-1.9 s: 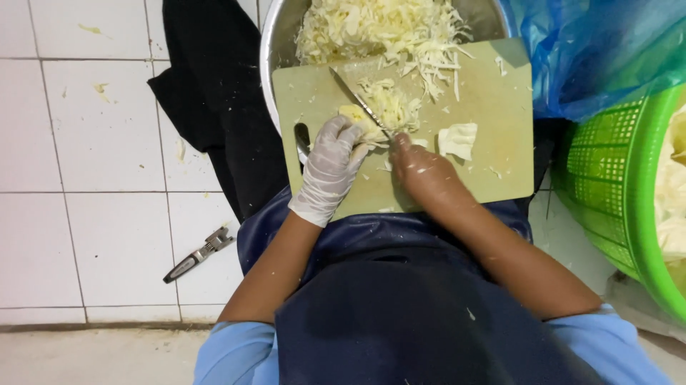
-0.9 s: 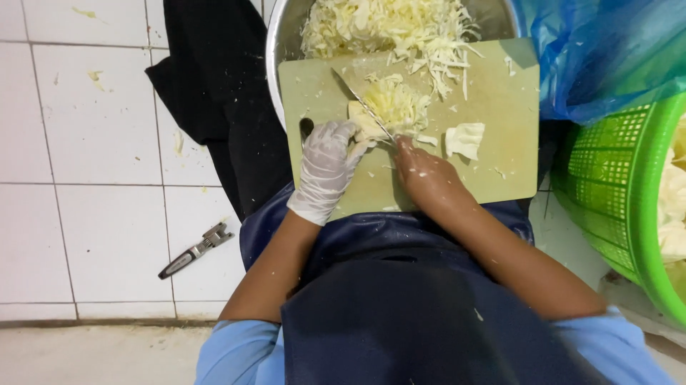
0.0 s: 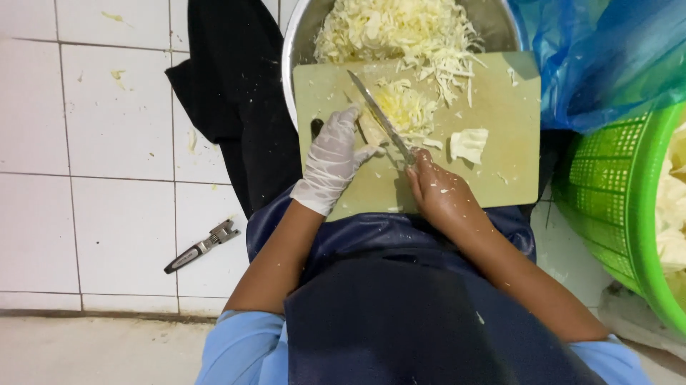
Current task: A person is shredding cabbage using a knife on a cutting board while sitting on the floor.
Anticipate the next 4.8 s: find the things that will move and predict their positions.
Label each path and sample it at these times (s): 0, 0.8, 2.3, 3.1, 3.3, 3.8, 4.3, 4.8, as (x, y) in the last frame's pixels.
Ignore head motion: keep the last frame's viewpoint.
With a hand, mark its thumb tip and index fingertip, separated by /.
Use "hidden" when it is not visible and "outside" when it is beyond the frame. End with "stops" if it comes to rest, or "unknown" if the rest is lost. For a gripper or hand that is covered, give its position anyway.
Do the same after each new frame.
kitchen knife: (390, 128) (391, 133) (376, 94) (453, 77) (448, 61) (415, 115) (413, 113) (420, 125)
small yellowish cabbage chunk: (369, 127) (370, 125) (653, 10) hidden hidden hidden hidden hidden
white cabbage leaf piece: (468, 144) (468, 144) hidden (418, 82) (389, 112) (384, 120) (383, 120) (389, 120)
left hand: (376, 153)/(359, 106) (375, 150)/(358, 110) (669, 48)/outside (438, 74)/(436, 44) (397, 115)/(393, 111) (393, 144)/(395, 131) (390, 157)/(393, 128) (390, 159)/(395, 130)
right hand: (408, 173)/(417, 153) (412, 180)/(417, 159) (439, 149)/(434, 133) (477, 97)/(479, 97) (471, 105)/(475, 90) (441, 154)/(444, 138) (438, 152)/(437, 130) (443, 164)/(448, 140)

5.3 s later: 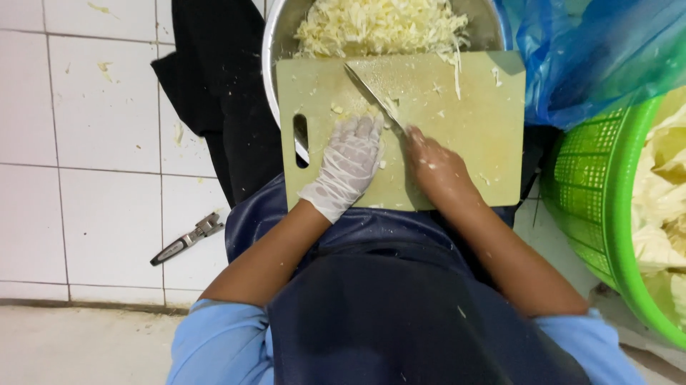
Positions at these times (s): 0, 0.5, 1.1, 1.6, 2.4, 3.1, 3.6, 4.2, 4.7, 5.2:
kitchen knife: (388, 110) (379, 105) (380, 103) (390, 108) (375, 111) (372, 115) (382, 115) (387, 124) (412, 114) (436, 76)
white cabbage leaf piece: (371, 115) (368, 119) (363, 117) (367, 119) (360, 118) (357, 122) (357, 122) (360, 122) hidden hidden
left hand: (377, 153)/(380, 123) (377, 156)/(379, 125) (377, 159)/(377, 129) (373, 163)/(375, 134) (372, 164)/(374, 134) (367, 169)/(372, 138) (368, 173)/(372, 139) (362, 165)/(362, 138) (311, 123)/(292, 81) (416, 64)/(415, 18)
right hand: (410, 156)/(412, 131) (404, 145)/(405, 122) (401, 147)/(407, 123) (406, 150)/(417, 128) (389, 146)/(401, 124) (385, 153)/(395, 130) (393, 153)/(407, 131) (405, 160)/(410, 137) (447, 129)/(446, 116) (450, 99)/(451, 105)

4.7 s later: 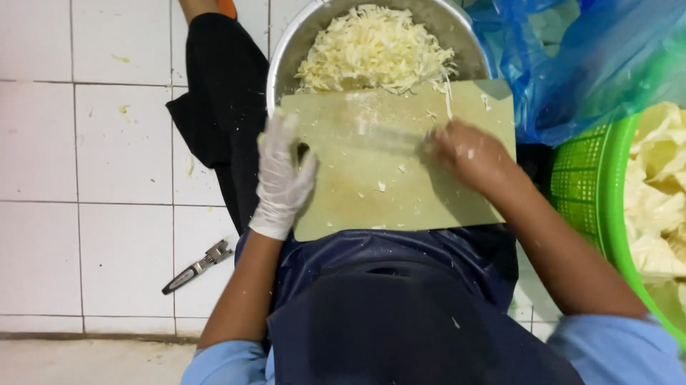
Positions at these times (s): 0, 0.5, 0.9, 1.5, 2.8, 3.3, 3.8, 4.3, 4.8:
kitchen knife: (407, 139) (427, 104) (372, 136) (408, 138) (457, 150) (417, 149) (418, 163) (394, 142) (388, 145)
large pale cabbage wedge: hidden hidden outside outside (443, 141) (391, 149) (384, 155) (377, 158) (374, 155)
left hand: (313, 153)/(295, 116) (406, 96)/(402, 57) (669, 154)/outside (684, 279)/outside (423, 137)/(396, 111) (384, 147)/(343, 117) (395, 182)/(367, 139) (388, 187)/(361, 152) (390, 183)/(361, 152)
right hand: (441, 152)/(440, 140) (441, 124)/(443, 129) (414, 182)/(411, 169) (453, 173)/(446, 167) (449, 178)/(454, 161) (423, 181)/(435, 140) (439, 199)/(444, 184) (426, 178)/(420, 163) (422, 188)/(417, 173)

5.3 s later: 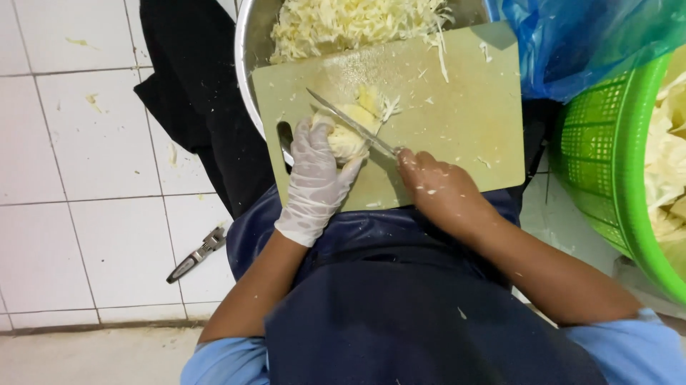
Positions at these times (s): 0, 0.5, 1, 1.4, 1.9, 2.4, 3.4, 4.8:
kitchen knife: (367, 134) (367, 114) (358, 119) (372, 108) (377, 119) (371, 117) (376, 113) (369, 110)
large pale cabbage wedge: (345, 132) (344, 132) (345, 135) (350, 134) (351, 133) (346, 137) (358, 123) (359, 126)
left hand: (360, 160)/(328, 128) (363, 162)/(330, 129) (361, 161)/(330, 129) (366, 166)/(336, 134) (369, 162)/(338, 134) (339, 187)/(308, 135) (367, 156)/(346, 115) (365, 155)/(348, 134)
right hand: (405, 171)/(404, 159) (400, 155)/(403, 143) (401, 159)/(396, 141) (395, 146)/(402, 125) (407, 164)/(412, 145) (389, 157)/(399, 137) (407, 159)/(406, 140) (406, 157)/(399, 135)

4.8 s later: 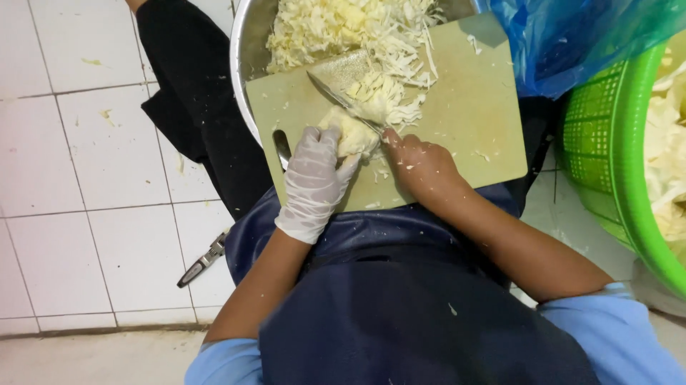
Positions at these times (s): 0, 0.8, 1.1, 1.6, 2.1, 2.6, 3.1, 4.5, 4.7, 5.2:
kitchen knife: (359, 117) (366, 125) (359, 132) (364, 133) (371, 123) (362, 140) (360, 137) (350, 133) (358, 128) (347, 140)
large pale cabbage wedge: (348, 133) (343, 131) (338, 129) (336, 130) (339, 128) (338, 129) (336, 132) (336, 142) (338, 144) (333, 153)
left hand: (356, 161)/(338, 141) (353, 157)/(338, 133) (355, 154)/(335, 132) (348, 160)/(336, 142) (348, 159)/(337, 141) (344, 157)/(332, 143) (350, 156)/(334, 139) (353, 159)/(337, 146) (352, 160)/(337, 144) (343, 171)/(329, 152)
right hand: (398, 161)/(391, 139) (397, 163)/(396, 147) (398, 170)/(401, 152) (397, 169)/(403, 154) (403, 164)/(408, 141) (405, 183)/(403, 160) (397, 180)/(397, 160) (387, 173)/(384, 155) (387, 166)/(389, 147) (374, 168)/(383, 161)

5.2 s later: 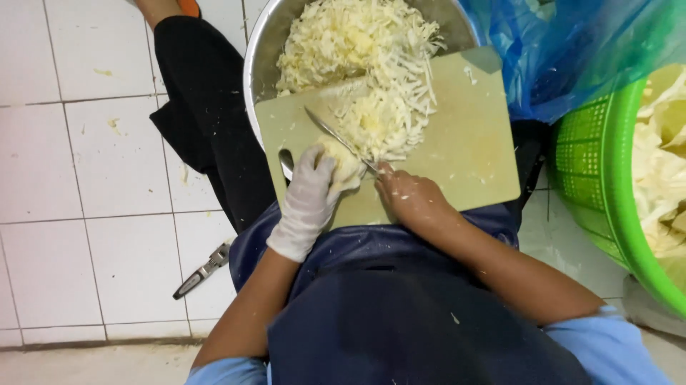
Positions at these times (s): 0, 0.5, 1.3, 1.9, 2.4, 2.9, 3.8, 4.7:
kitchen knife: (354, 151) (372, 60) (383, 49) (380, 59) (403, 112) (368, 134) (362, 128) (360, 133)
large pale cabbage wedge: (340, 164) (340, 160) (325, 128) (333, 134) (350, 136) (352, 140) (352, 142) (347, 144)
left hand: (348, 181)/(336, 162) (340, 178)/(328, 164) (325, 143)/(314, 136) (331, 151)/(320, 138) (365, 164)/(349, 146) stops
right hand: (380, 179)/(387, 172) (409, 83)/(404, 65) (434, 55)/(424, 47) (420, 69)/(406, 62) (426, 151)/(427, 125) (404, 179)/(396, 157) (393, 169)/(394, 150) (394, 172)/(391, 154)

